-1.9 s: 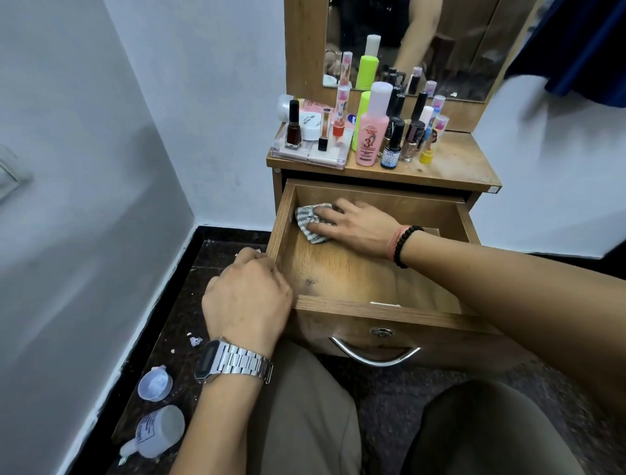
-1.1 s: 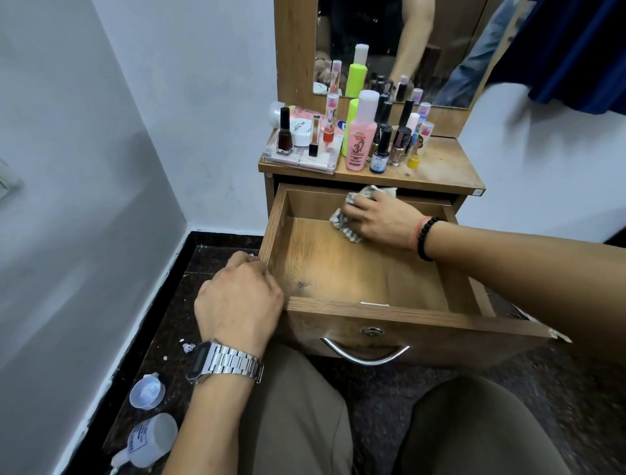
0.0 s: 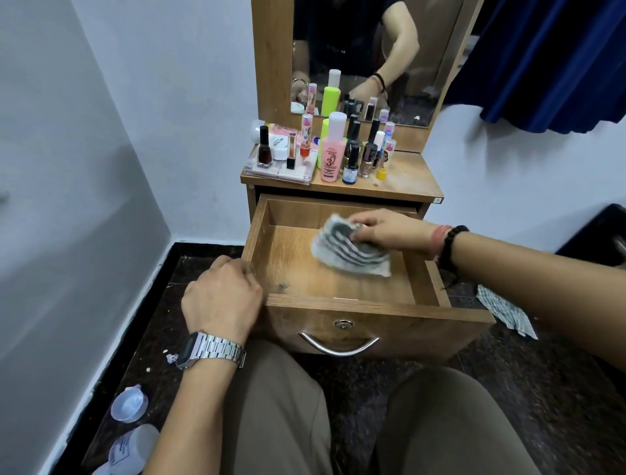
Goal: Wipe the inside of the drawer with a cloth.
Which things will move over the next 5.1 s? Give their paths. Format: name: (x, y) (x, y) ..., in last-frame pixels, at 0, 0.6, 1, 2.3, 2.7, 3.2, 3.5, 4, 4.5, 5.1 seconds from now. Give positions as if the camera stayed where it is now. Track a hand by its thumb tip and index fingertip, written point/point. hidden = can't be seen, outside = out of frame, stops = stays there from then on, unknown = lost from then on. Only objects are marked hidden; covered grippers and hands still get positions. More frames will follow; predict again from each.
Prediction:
green and white checked cloth: (347, 249) (279, 237) (268, 252) (263, 268) (265, 275) (272, 268) (276, 264) (283, 258) (267, 281) (277, 233)
right hand: (352, 235)/(341, 238) (283, 236)/(284, 233) (266, 252)/(263, 249) (260, 272)/(257, 269) (263, 263)/(264, 265) unknown

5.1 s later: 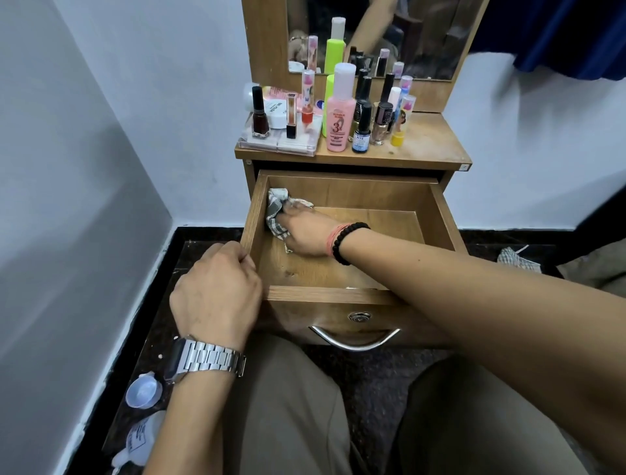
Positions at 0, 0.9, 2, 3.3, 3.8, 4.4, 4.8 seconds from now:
green and white checked cloth: (280, 213) (345, 221) (396, 230) (373, 201) (279, 202) (299, 220) (374, 216)
left hand: (241, 254)/(245, 255) (242, 255)/(250, 256) (239, 257)/(251, 263) (238, 260)/(251, 264) (237, 258)/(248, 263) (240, 261)/(250, 255) (334, 228)/(323, 204)
right hand: (288, 235)/(282, 223) (364, 225)/(341, 212) (410, 225)/(410, 226) (383, 204)/(385, 207) (284, 205)/(290, 200) (306, 221)/(299, 213) (370, 239)/(376, 215)

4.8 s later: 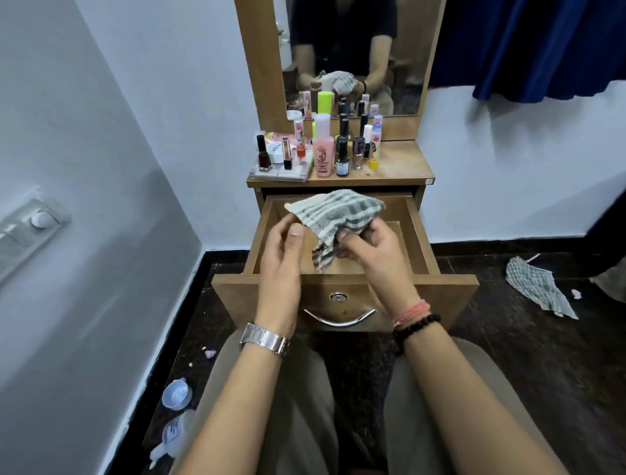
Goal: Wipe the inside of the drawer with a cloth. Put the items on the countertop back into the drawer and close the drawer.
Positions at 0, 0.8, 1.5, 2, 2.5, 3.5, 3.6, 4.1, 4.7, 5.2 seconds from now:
green and white checked cloth: (335, 217) (267, 255) (330, 288) (335, 278) (342, 287) (483, 143) (480, 90) (399, 144) (399, 149) (407, 148)
left hand: (303, 225)/(300, 212) (251, 247)/(276, 219) (261, 236)/(319, 236) (309, 258)/(316, 251) (309, 256)/(306, 239) (357, 227)/(365, 224) (356, 228)/(365, 226) (357, 224)/(364, 241) (354, 234)/(360, 243) (337, 229)/(346, 226)
right hand: (334, 235)/(337, 217) (308, 282)/(298, 224) (341, 263)/(336, 260) (356, 246)/(340, 254) (357, 260)/(377, 248) (483, 137)/(478, 132) (467, 115)/(473, 90) (392, 148)/(391, 152) (400, 143)/(399, 137) (372, 196)/(363, 182)

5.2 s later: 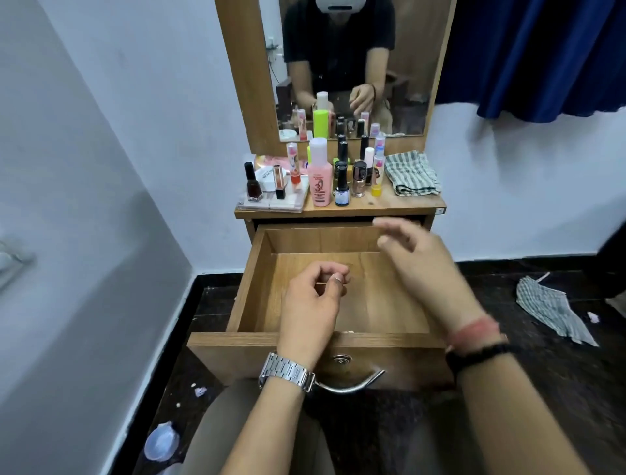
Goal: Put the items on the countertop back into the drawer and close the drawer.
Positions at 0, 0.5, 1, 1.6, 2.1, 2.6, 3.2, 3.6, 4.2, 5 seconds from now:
pink tube with white cap: (275, 163) (275, 163) (275, 163) (276, 163) (271, 163) (259, 160) (151, 121) (252, 250) (290, 288) (289, 281)
left hand: (337, 276)/(349, 274) (313, 183)/(314, 166) (230, 120)/(236, 113) (264, 158)/(254, 171) (250, 155)/(249, 161) (232, 149)/(233, 161) (92, 107)/(104, 116) (209, 247)/(221, 187) (277, 313)/(302, 299) (286, 317)/(300, 295)
right hand: (379, 237)/(368, 221) (361, 296)/(346, 284) (357, 300)/(346, 289) (346, 303)/(340, 287) (346, 301)/(340, 286) (346, 302)/(340, 285) (347, 306)/(340, 294) (351, 308)/(344, 302) stops

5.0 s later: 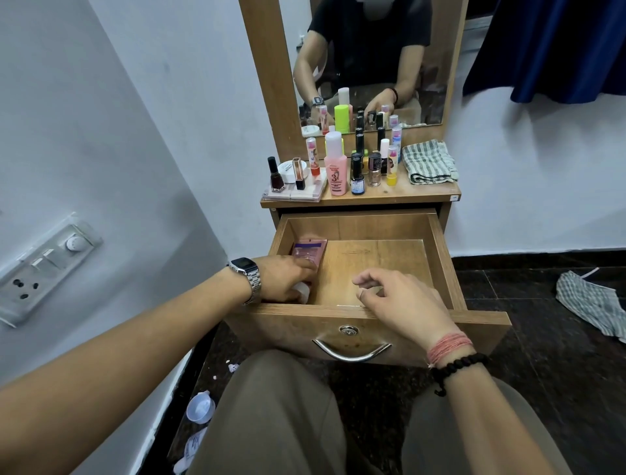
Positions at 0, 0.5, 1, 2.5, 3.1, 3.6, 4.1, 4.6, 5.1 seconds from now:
dark brown nail polish with black cap: (276, 176) (276, 176) (276, 176) (416, 237) (418, 236) stops
black nail polish with blue-white label: (357, 177) (357, 177) (357, 177) (357, 177) (357, 177) (357, 177) (359, 179) (393, 207) (399, 239)
left hand: (304, 294)/(317, 276) (274, 160)/(276, 135) (270, 168)/(275, 157) (418, 229)/(419, 222) (423, 217)/(420, 210) (363, 141)/(369, 136) (354, 159)/(365, 156) (394, 192)/(398, 184) (396, 227)/(403, 224)
right hand: (357, 287)/(352, 280) (357, 287)/(352, 279) (357, 287)/(353, 280) (435, 262)/(425, 257) (431, 266)/(422, 260) stops

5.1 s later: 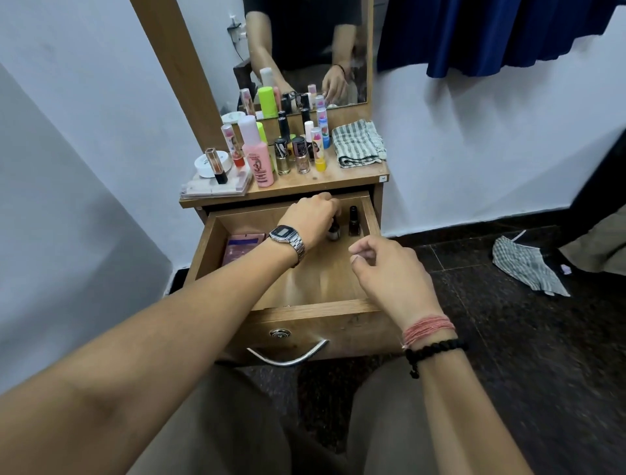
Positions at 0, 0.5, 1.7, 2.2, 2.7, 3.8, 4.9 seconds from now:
dark nail polish with white cap: (310, 138) (310, 138) (310, 138) (312, 139) (305, 100) (320, 225) (320, 223)
left hand: (328, 214)/(335, 210) (330, 209)/(342, 206) (311, 117)/(320, 114) (307, 114)/(315, 118) (299, 78)/(305, 67) (313, 214)/(322, 211) (236, 142)/(245, 131)

